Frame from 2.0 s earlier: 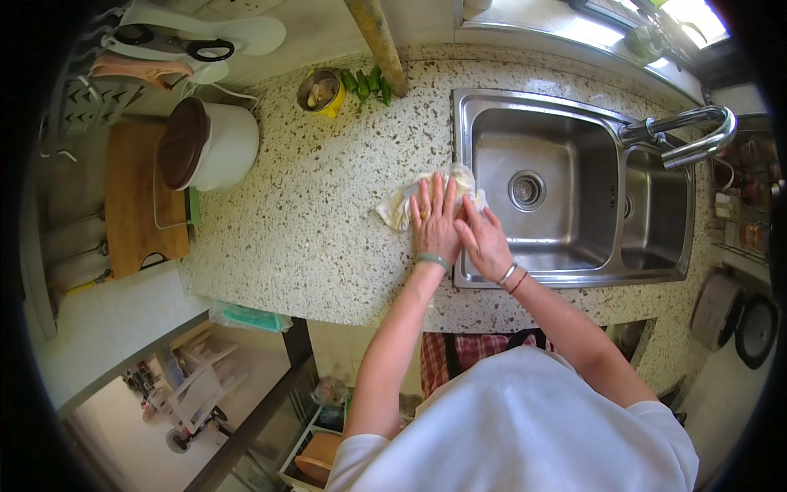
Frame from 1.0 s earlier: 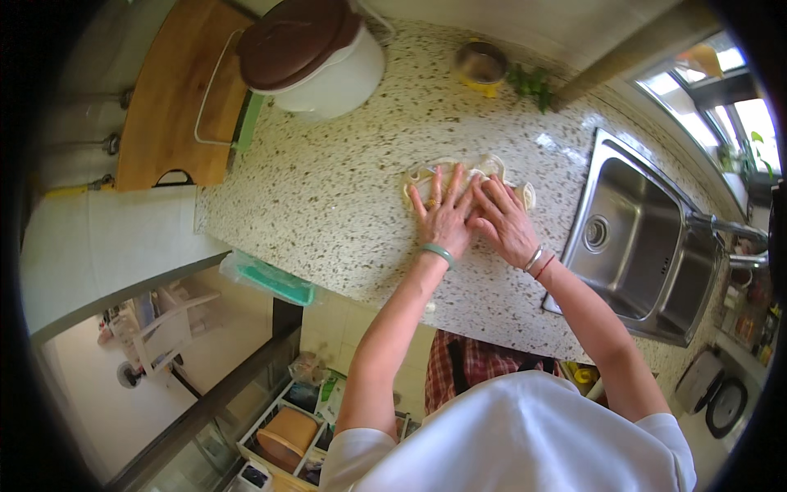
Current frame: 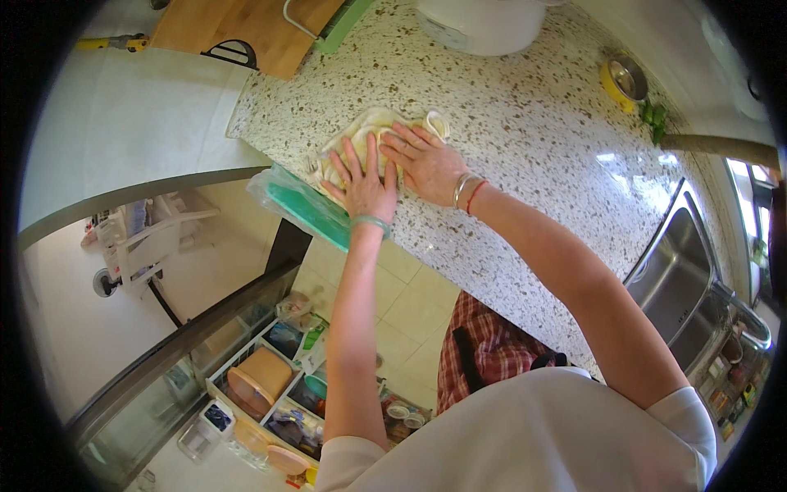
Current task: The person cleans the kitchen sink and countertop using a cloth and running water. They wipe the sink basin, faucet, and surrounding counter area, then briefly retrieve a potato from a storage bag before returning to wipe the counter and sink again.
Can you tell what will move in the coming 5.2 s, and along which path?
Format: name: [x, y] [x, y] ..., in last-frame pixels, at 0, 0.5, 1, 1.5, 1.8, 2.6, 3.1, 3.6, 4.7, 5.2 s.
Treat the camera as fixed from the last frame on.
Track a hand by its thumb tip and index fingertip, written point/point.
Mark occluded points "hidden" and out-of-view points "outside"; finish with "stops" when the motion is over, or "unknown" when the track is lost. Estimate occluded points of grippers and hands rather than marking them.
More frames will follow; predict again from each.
white and yellow cleaning cloth: [379, 141] [496, 251] [582, 328] [659, 336] [641, 341] [667, 346] [657, 315] [689, 287] [727, 275] [724, 280]
left hand: [392, 163]/[369, 136] [500, 277]/[482, 249] [584, 342]/[586, 321] [646, 352]/[656, 340] [622, 353]/[635, 341] [652, 361]/[662, 341] [658, 320]/[651, 308] [689, 290]/[683, 284] [724, 276]/[728, 273] [714, 280]/[724, 281]
right hand: [403, 175]/[384, 145] [507, 295]/[501, 265] [591, 353]/[592, 338] [658, 356]/[661, 353] [635, 356]/[640, 351] [659, 364]/[667, 362] [657, 325]/[659, 325] [688, 297]/[683, 297] [729, 281]/[723, 274] [737, 299]/[727, 288]

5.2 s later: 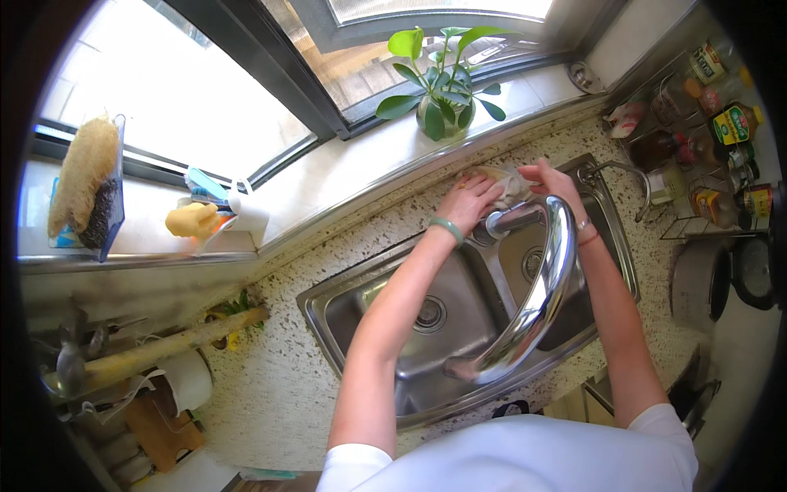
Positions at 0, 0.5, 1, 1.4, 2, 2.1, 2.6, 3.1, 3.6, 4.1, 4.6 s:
white and yellow cleaning cloth: [502, 184] [407, 219] [342, 264] [322, 206] [374, 174] [385, 165] [445, 232] [572, 230] [540, 82] [509, 149] [458, 272]
left hand: [496, 205]/[507, 180] [402, 240]/[401, 220] [330, 268]/[328, 257] [327, 208]/[296, 190] [407, 185]/[383, 145] [418, 177]/[400, 136] [441, 233]/[442, 210] [443, 215]/[459, 208] [517, 154]/[518, 142] [473, 191]/[480, 181] [456, 275]/[459, 256]
right hand: [545, 158]/[524, 172] [566, 235]/[558, 224] [466, 291]/[459, 289] [357, 235]/[346, 207] [416, 197]/[412, 180] [427, 199]/[423, 182] [445, 257]/[450, 229] [574, 232]/[574, 212] [540, 92]/[545, 77] [529, 149]/[513, 136] [466, 292]/[469, 264]

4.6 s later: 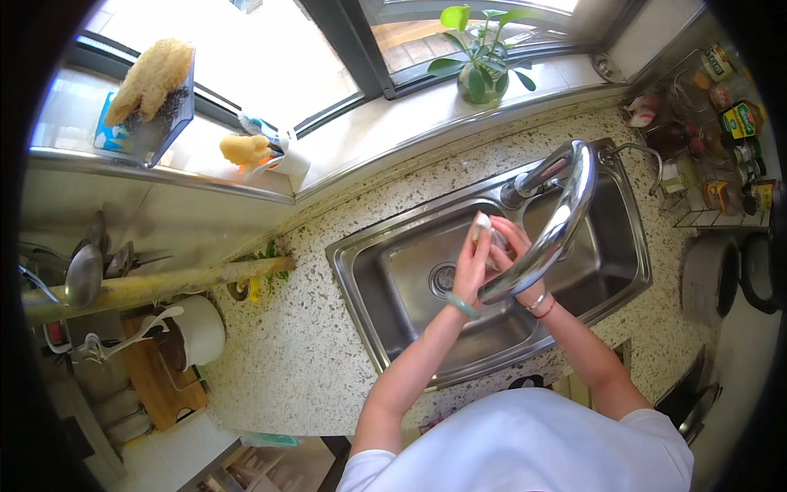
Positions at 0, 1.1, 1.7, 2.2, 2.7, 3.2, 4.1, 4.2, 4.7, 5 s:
white and yellow cleaning cloth: [484, 230] [363, 244] [368, 327] [456, 364] [477, 302] [466, 280] [447, 284] [452, 284] [469, 283] [464, 264]
chrome faucet lever: hidden hidden [556, 200] [556, 200] [556, 200] [568, 191] [560, 187] stops
left hand: [484, 232]/[485, 218] [366, 254]/[376, 242] [376, 336]/[378, 328] [460, 359]/[457, 344] [468, 305]/[458, 303] [472, 268]/[461, 263] [435, 249]/[444, 265] [453, 254]/[455, 273] [446, 259]/[459, 280] [439, 261]/[457, 264]
right hand: [491, 249]/[496, 223] [443, 246]/[438, 229] [452, 291]/[445, 284] [447, 337]/[445, 326] [517, 246]/[508, 256] [554, 169]/[546, 177] [444, 297]/[442, 280] [446, 279]/[448, 274] [459, 252]/[464, 258] [458, 267]/[462, 261]

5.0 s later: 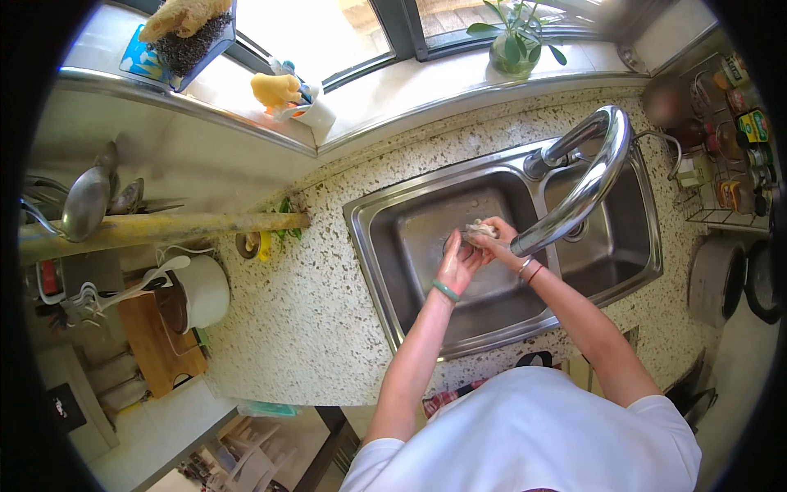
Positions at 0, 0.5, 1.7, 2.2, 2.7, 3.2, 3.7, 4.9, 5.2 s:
white and yellow cleaning cloth: [480, 234] hidden [473, 257] [486, 226] [444, 220] [460, 279] [495, 246] [483, 213] [499, 263]
left hand: [454, 229]/[472, 234] [461, 230]/[475, 234] [452, 229]/[465, 241] [483, 229]/[489, 220] [431, 251]/[420, 237] [448, 284]/[439, 271] [447, 268]/[438, 257] [442, 281]/[433, 271] [426, 277]/[417, 266]
right hand: [474, 236]/[477, 231] [457, 245]/[466, 244] [475, 233]/[480, 238] [492, 220]/[490, 211] [440, 240]/[438, 216] [465, 287]/[461, 285] [497, 262]/[495, 261] [494, 218]/[489, 211] [503, 267]/[500, 259]

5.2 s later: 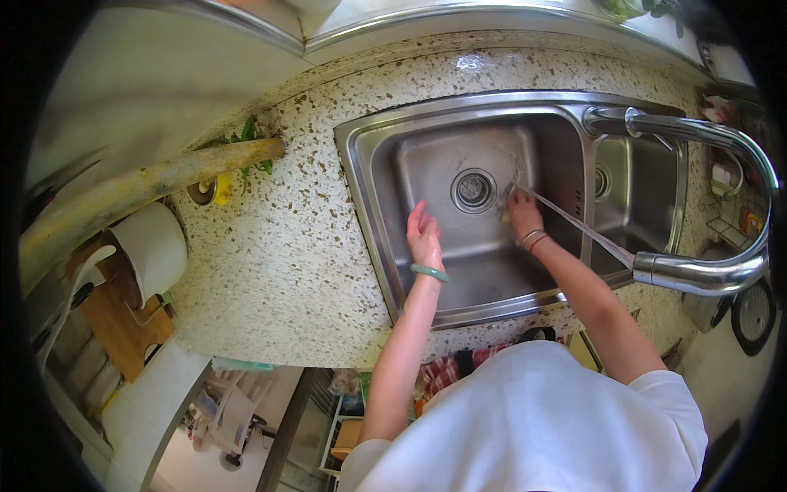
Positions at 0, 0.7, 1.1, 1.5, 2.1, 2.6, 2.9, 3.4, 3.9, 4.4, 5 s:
white and yellow cleaning cloth: [509, 205] [521, 250] [474, 270] [413, 274] [402, 249] [414, 204] [520, 139] [466, 179] [428, 134] [525, 126] [442, 136]
left hand: [433, 217]/[421, 200] [450, 237]/[444, 219] [437, 233]/[432, 214] [454, 256]/[452, 235] [458, 287]/[455, 260] [466, 268]/[462, 245] [462, 258]/[458, 237] [451, 240]/[447, 222] [444, 237]/[437, 217] [450, 234]/[438, 209] [443, 242]/[433, 217]
right hand: [513, 212]/[511, 201] [521, 272]/[516, 267] [494, 282]/[485, 278] [424, 293]/[419, 282] [397, 273]/[396, 243] [414, 206]/[413, 194] [515, 153]/[519, 141] [481, 174]/[480, 168] [427, 126]/[445, 121] [519, 123]/[533, 116] [446, 157]/[434, 143]

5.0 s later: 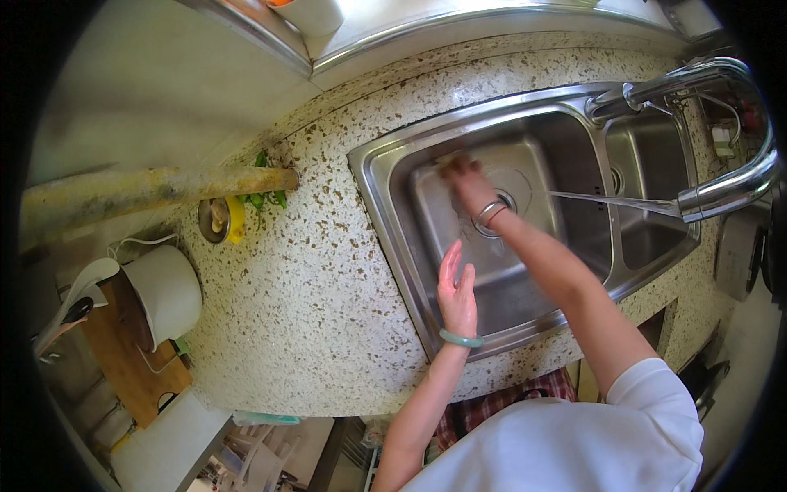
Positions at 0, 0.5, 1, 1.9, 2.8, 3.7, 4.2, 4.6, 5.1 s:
white and yellow cleaning cloth: [451, 165] [521, 200] [512, 155] [543, 206] [544, 205] [540, 211] [532, 199] [499, 199] [527, 220]
left hand: [471, 265]/[456, 242] [499, 269]/[492, 250] [514, 265]/[508, 248] [514, 190]/[539, 187] [501, 219]/[492, 202] [508, 234]/[496, 209] [504, 205]/[513, 199] [499, 194]/[517, 203] [499, 194]/[516, 210]
right hand: [459, 186]/[444, 173] [532, 196]/[525, 186] [528, 162]/[519, 147] [533, 218]/[543, 191] [547, 207]/[549, 194] [539, 211]/[544, 198] [527, 202]/[537, 188] [506, 204]/[516, 207] [505, 186]/[515, 199]

